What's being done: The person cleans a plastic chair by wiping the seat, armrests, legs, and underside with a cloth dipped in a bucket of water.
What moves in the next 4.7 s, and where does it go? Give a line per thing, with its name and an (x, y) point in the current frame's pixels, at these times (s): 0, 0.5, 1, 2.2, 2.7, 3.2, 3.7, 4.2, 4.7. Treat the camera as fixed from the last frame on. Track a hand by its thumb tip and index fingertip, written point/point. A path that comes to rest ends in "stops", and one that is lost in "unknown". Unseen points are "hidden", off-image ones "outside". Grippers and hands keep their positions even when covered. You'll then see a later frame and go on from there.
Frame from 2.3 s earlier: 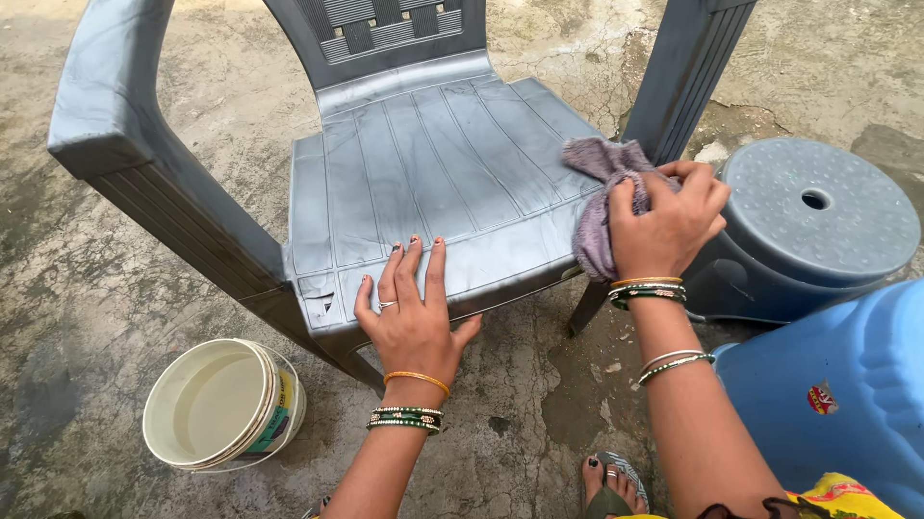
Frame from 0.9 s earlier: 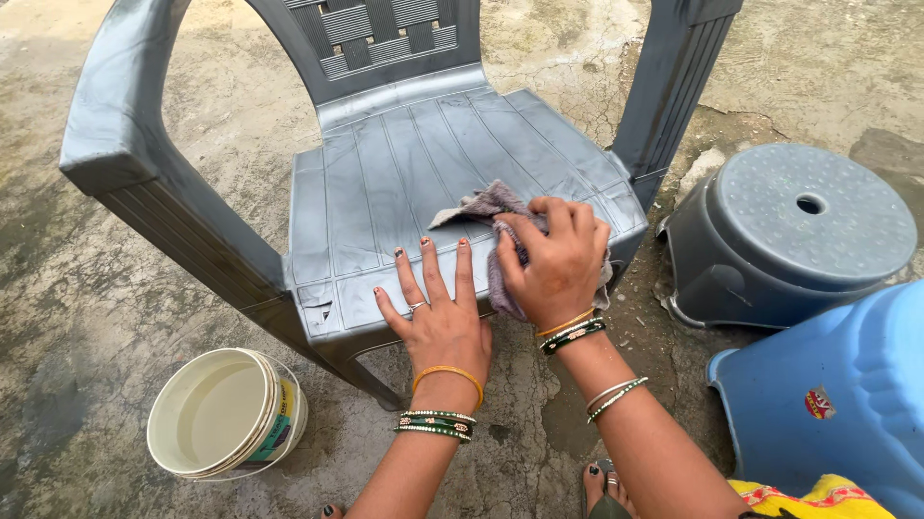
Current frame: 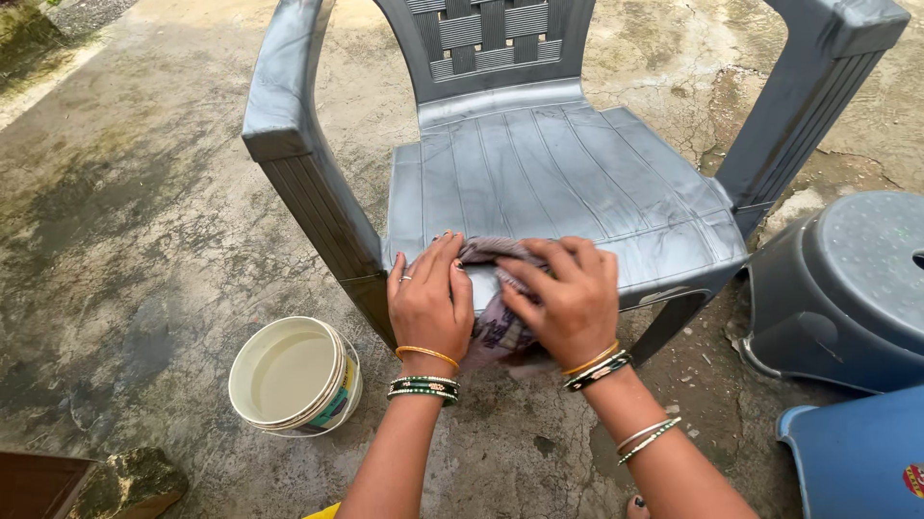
purple cloth: (498, 300) (623, 254) (547, 277) (699, 241) (732, 244) (591, 318) (743, 176) (625, 229) (674, 249)
gray plastic armchair: (534, 176) (534, 176) (534, 176) (534, 176) (534, 176) (483, 164) stops
left hand: (450, 264)/(452, 240) (459, 265)/(458, 237) (458, 268)/(458, 245) (471, 269)/(467, 246) (614, 343)/(591, 269) (470, 198)/(460, 183) (590, 261)/(569, 220) (580, 269)/(565, 230) (578, 270)/(567, 226)
right hand: (507, 287)/(510, 262) (609, 236)/(628, 237) (563, 257)/(576, 250) (750, 197)/(756, 197) (775, 199)/(779, 185) (641, 281)/(681, 238) (904, 101)/(904, 101) (614, 266)/(664, 236) (677, 267)/(728, 216)

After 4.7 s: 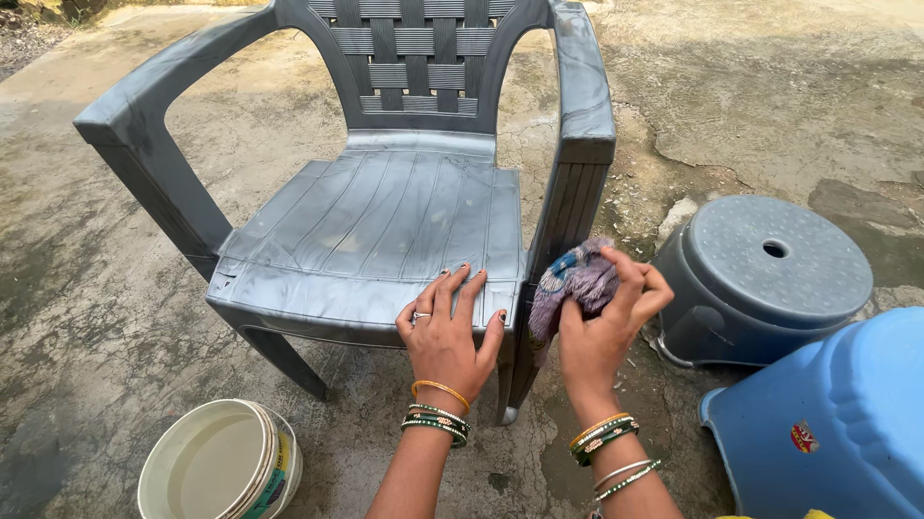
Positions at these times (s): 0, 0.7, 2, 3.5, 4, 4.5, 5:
purple cloth: (573, 285) (557, 321) (547, 313) (523, 385) (540, 325) (537, 361) (530, 363)
left hand: (496, 315)/(481, 277) (500, 355)/(485, 277) (504, 335)/(491, 284) (497, 316)/(493, 282) (511, 324)/(495, 280) stops
right hand: (579, 300)/(608, 255) (539, 349)/(563, 321) (542, 330)/(558, 298) (519, 390)/(535, 367) (528, 344)/(543, 312) (531, 363)/(538, 336) (529, 366)/(543, 344)

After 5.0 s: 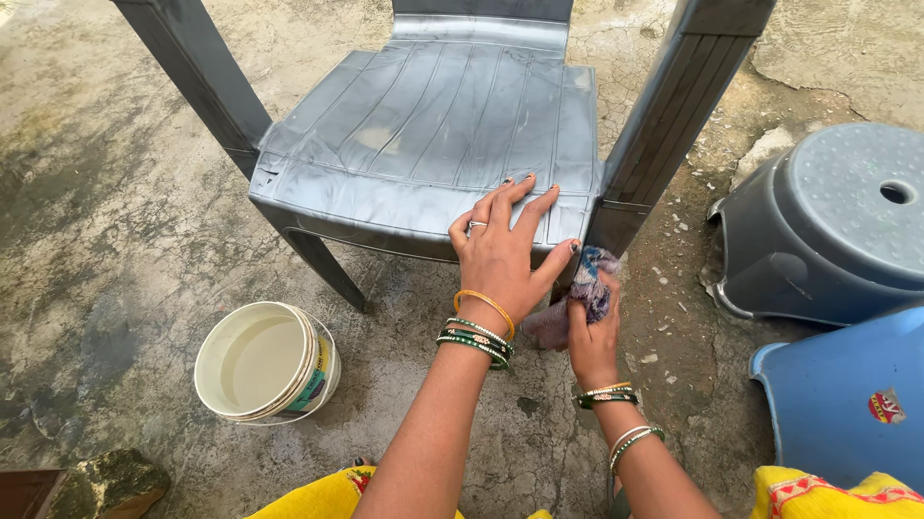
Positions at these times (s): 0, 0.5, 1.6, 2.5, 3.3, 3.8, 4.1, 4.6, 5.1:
purple cloth: (582, 293) (581, 297) (570, 348) (578, 359) (568, 329) (589, 279) (565, 328) (569, 349) (568, 344)
left hand: (569, 247)/(552, 193) (547, 328)/(493, 327) (564, 326)/(552, 308) (550, 337)/(538, 328) (538, 322)/(540, 316) (514, 298)/(525, 304) (527, 317)/(542, 316) (550, 330)/(541, 323) (546, 332)/(537, 327)
right hand: (580, 296)/(599, 273) (575, 304)/(588, 285) (551, 361)/(563, 332) (549, 375)/(561, 344) (562, 329)/(577, 308) (568, 298)/(602, 268) (556, 347)/(578, 317) (551, 367)/(548, 352) (554, 368)/(550, 346)

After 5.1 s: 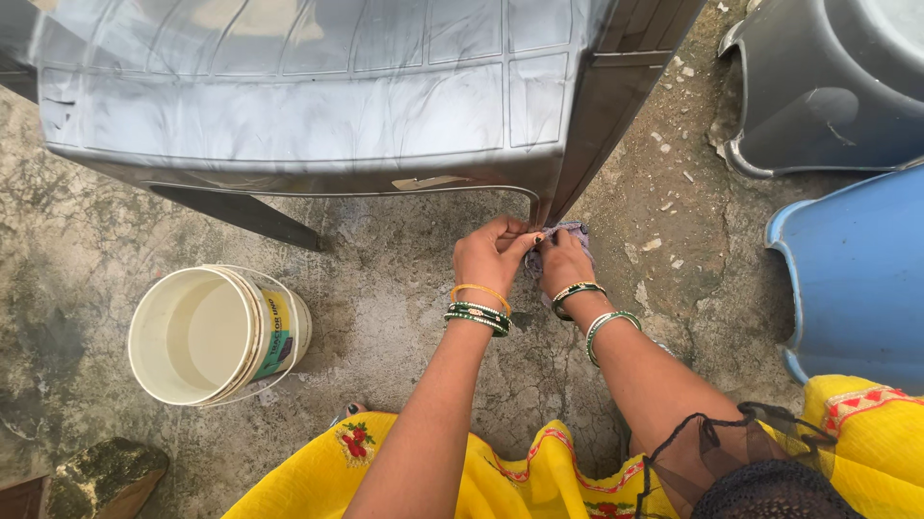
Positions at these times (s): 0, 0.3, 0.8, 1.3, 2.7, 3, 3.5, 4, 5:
purple cloth: (564, 238) (574, 273) outside outside hidden hidden hidden hidden (477, 43)
gray plastic armchair: (325, 26) (325, 26) outside outside outside outside stops
left hand: (536, 238)/(523, 232) (554, 236)/(530, 210) (580, 157)/(483, 148) (460, 36)/(329, 103) unknown
right hand: (550, 267)/(544, 243) (570, 277)/(574, 240) outside outside unknown

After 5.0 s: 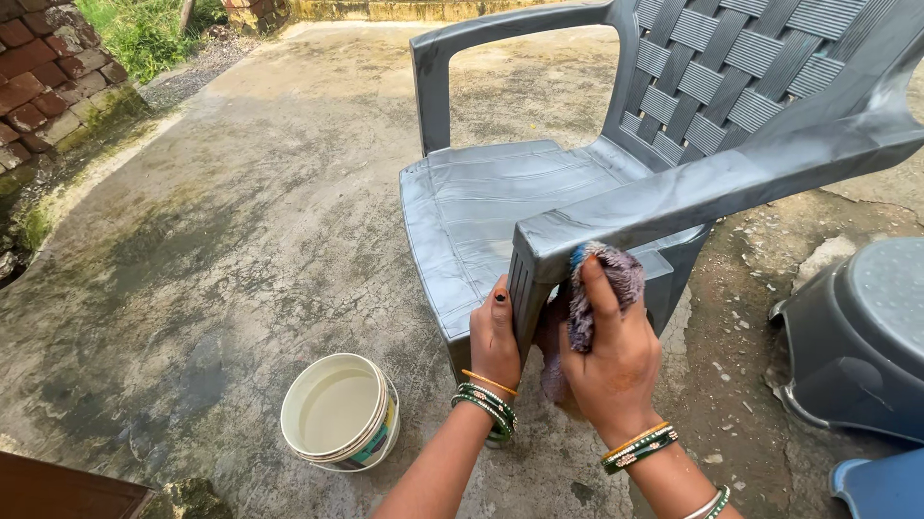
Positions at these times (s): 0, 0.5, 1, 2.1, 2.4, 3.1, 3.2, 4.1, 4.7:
purple cloth: (599, 293) (554, 317) (579, 297) (543, 348) (570, 290) (512, 434) (529, 458) (613, 262) (541, 306)
left hand: (497, 291)/(527, 277) (493, 281)/(522, 279) (498, 287)/(521, 278) (498, 288)/(499, 319) (497, 286)/(501, 318) (481, 306)/(492, 297) (471, 319)/(479, 313) (485, 281)/(505, 257) (491, 311)/(488, 278)
right hand: (572, 324)/(589, 258) (525, 349)/(541, 290) (556, 334)/(556, 283) (539, 377)/(508, 330) (539, 324)/(551, 256) (545, 459)/(492, 429) (548, 464)/(502, 448) (561, 301)/(630, 228) (500, 354)/(530, 284)

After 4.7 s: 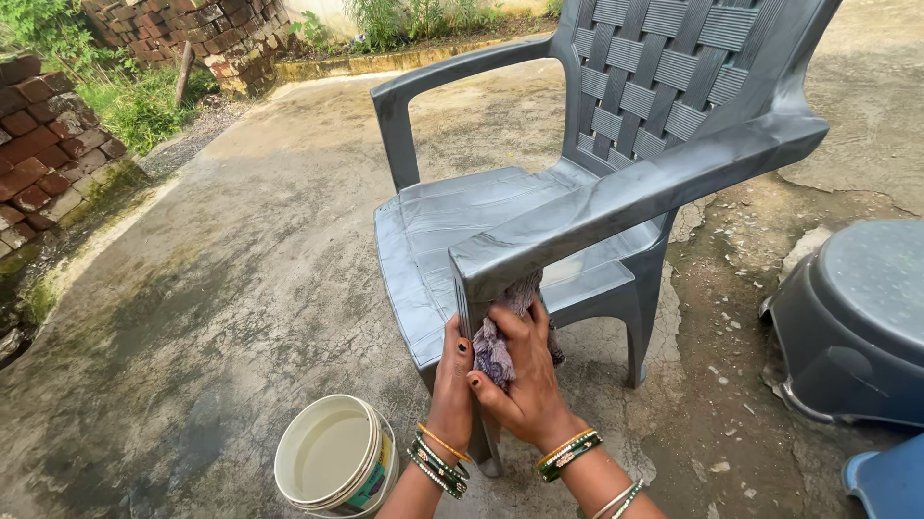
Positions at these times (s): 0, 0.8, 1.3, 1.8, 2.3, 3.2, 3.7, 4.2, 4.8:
purple cloth: (505, 329) (504, 363) (516, 475) (513, 444) (519, 504) (535, 498) (536, 496) (542, 501) (547, 496)
left hand: (460, 339)/(461, 307) (467, 338)/(460, 300) (459, 348)/(427, 307) (481, 411)/(460, 391) (486, 415)/(458, 399) (490, 431)/(462, 412) (489, 429)/(464, 415) (496, 433)/(468, 418) (499, 430)/(469, 416)
right hand: (471, 380)/(493, 309) (476, 398)/(499, 352) (504, 461)/(509, 427) (503, 440)/(528, 392) (507, 488)/(526, 449) outside/(486, 501) outside/(481, 503) outside/(488, 508) outside/(492, 512)

